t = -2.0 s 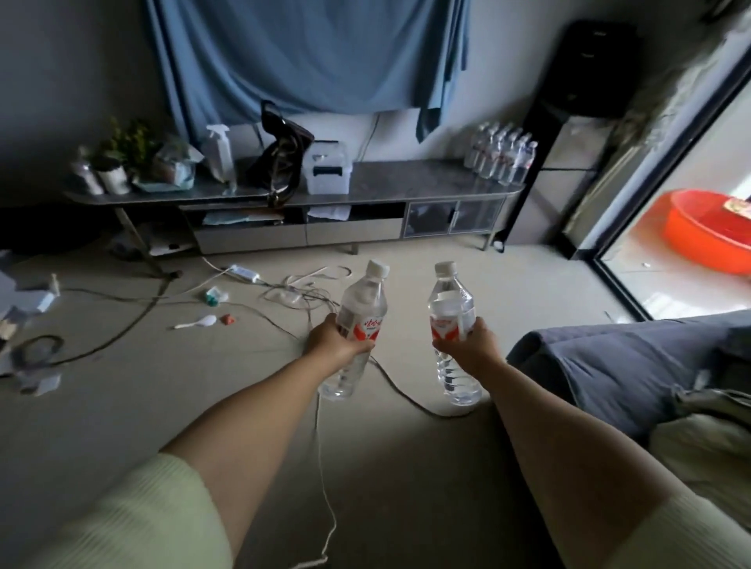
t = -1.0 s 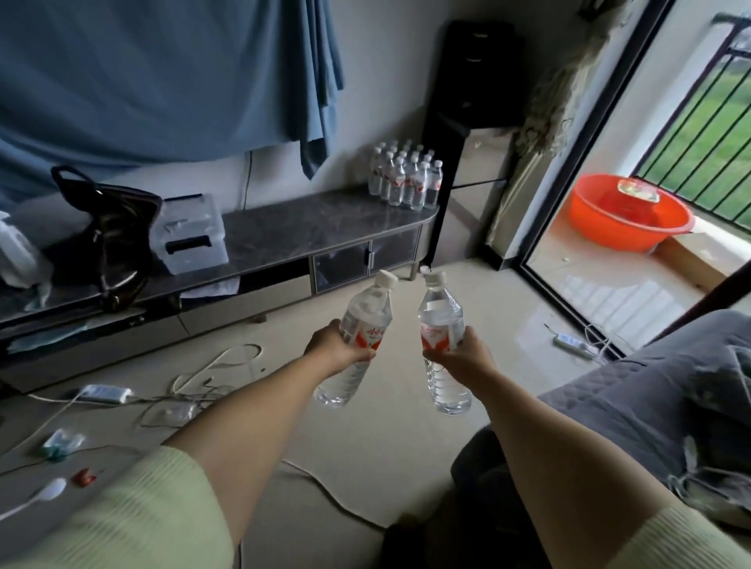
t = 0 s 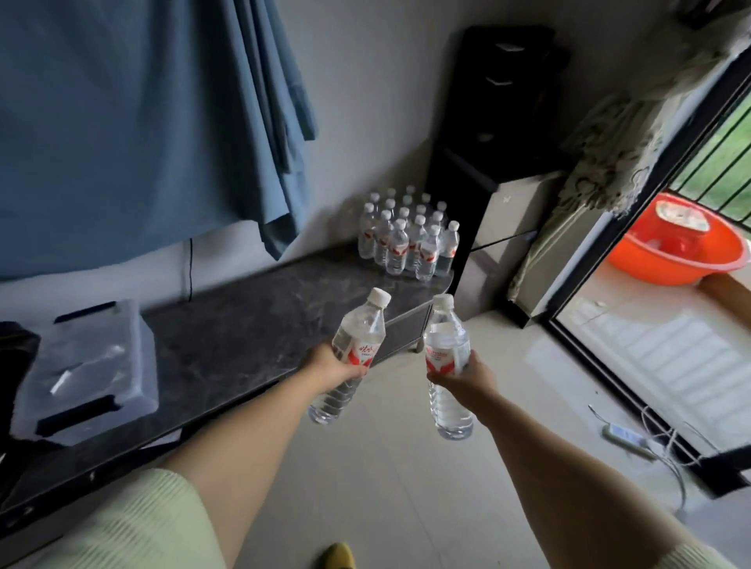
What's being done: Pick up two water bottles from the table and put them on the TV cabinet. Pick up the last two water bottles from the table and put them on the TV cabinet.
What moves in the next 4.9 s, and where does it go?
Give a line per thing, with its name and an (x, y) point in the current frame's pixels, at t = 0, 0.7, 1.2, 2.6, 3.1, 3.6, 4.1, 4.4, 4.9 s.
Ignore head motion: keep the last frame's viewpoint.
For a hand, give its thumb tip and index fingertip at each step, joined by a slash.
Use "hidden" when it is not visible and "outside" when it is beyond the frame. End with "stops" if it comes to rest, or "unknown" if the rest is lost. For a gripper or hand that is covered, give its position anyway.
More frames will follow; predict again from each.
clear water bottle with red label: (351, 355) (369, 265) (379, 255) (384, 253) (384, 253) (384, 253) (384, 253) hidden hidden
clear water bottle with red label: (448, 367) (429, 267) (420, 258) (412, 263) (412, 263) (412, 263) (412, 263) hidden hidden
left hand: (369, 374)/(353, 362) (384, 269)/(365, 270) (391, 257)/(373, 261) (393, 217)/(374, 206) (393, 160)/(390, 156) (380, 154)/(368, 149) (345, 189)/(328, 188) (321, 242)/(294, 247) (386, 401)/(363, 426)
right hand: (427, 377)/(448, 361) (415, 271)/(428, 268) (406, 261)/(421, 258) (416, 242)/(433, 244) (424, 185)/(429, 183) (405, 172)/(404, 170) (366, 192)/(356, 188) (342, 233)/(327, 233) (375, 356)/(347, 357)

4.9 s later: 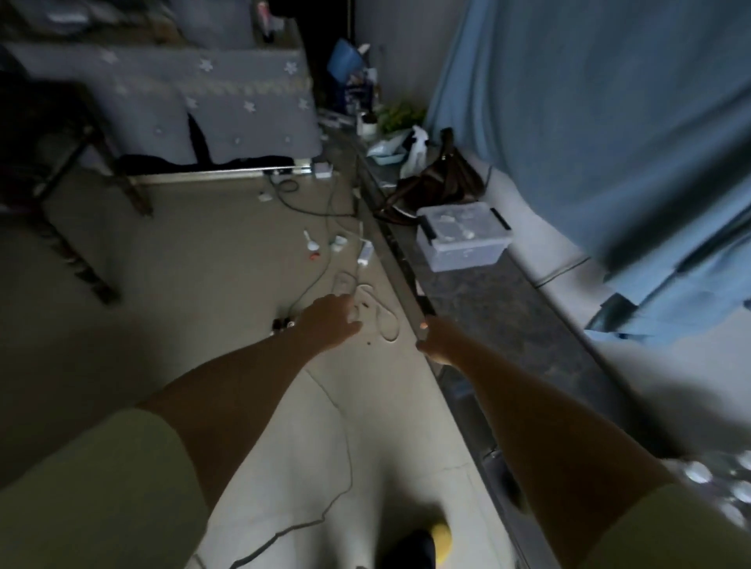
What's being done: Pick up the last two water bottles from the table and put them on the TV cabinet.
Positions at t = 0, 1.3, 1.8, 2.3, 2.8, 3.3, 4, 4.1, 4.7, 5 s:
left hand: (362, 320)/(350, 306) (34, 346)/(19, 337) outside outside outside outside outside outside outside outside
right hand: (418, 343)/(422, 325) (117, 332)/(119, 315) (28, 284)/(35, 269) (16, 245)/(22, 236) outside outside outside outside outside outside

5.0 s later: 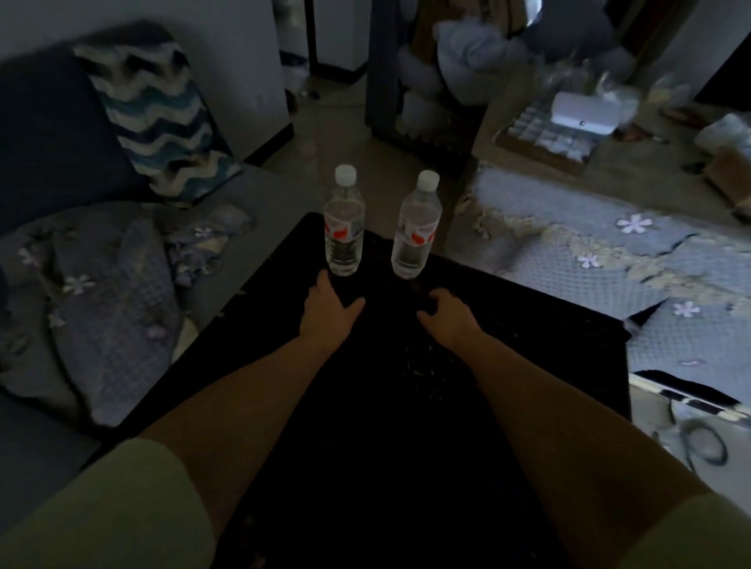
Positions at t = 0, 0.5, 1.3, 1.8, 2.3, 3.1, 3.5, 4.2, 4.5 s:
clear water bottle with red label: (344, 223) (345, 213) (395, 333) (542, 544) outside hidden hidden hidden hidden
clear water bottle with red label: (415, 226) (420, 217) (465, 347) outside outside hidden hidden hidden hidden
left hand: (366, 295)/(324, 270) (364, 237)/(332, 223) (407, 359)/(383, 326) outside/(517, 508) outside unknown
right hand: (416, 313)/(432, 294) (396, 236)/(428, 231) (437, 354)/(472, 348) outside outside unknown

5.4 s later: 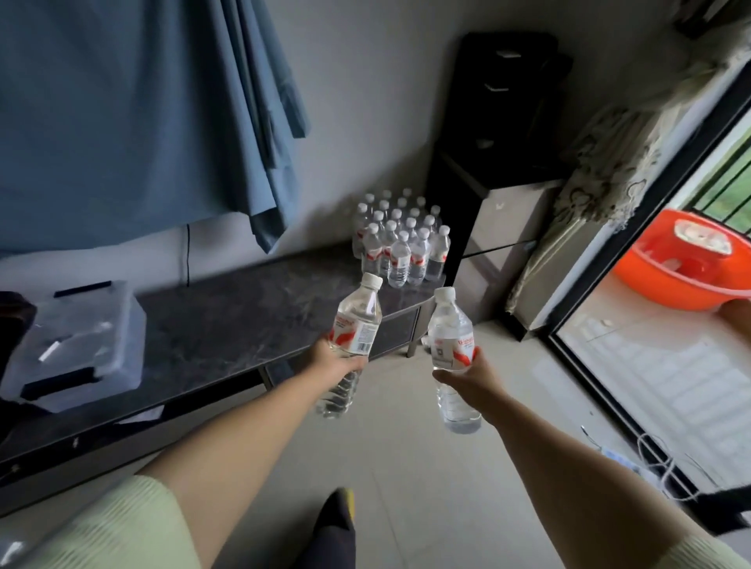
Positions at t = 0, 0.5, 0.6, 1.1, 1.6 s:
clear water bottle with red label: (351, 345) (329, 257) (324, 248) (340, 252) (353, 248)
clear water bottle with red label: (454, 360) (397, 263) (388, 258) (379, 264) (385, 272)
left hand: (370, 364)/(350, 349) (342, 266)/(326, 262) (336, 255)/(321, 253) (347, 259)/(334, 255) (360, 255)/(350, 247)
right hand: (434, 375)/(452, 355) (378, 271)/(398, 263) (371, 264)/(391, 258) (364, 270)/(381, 266) (375, 273)/(393, 270)

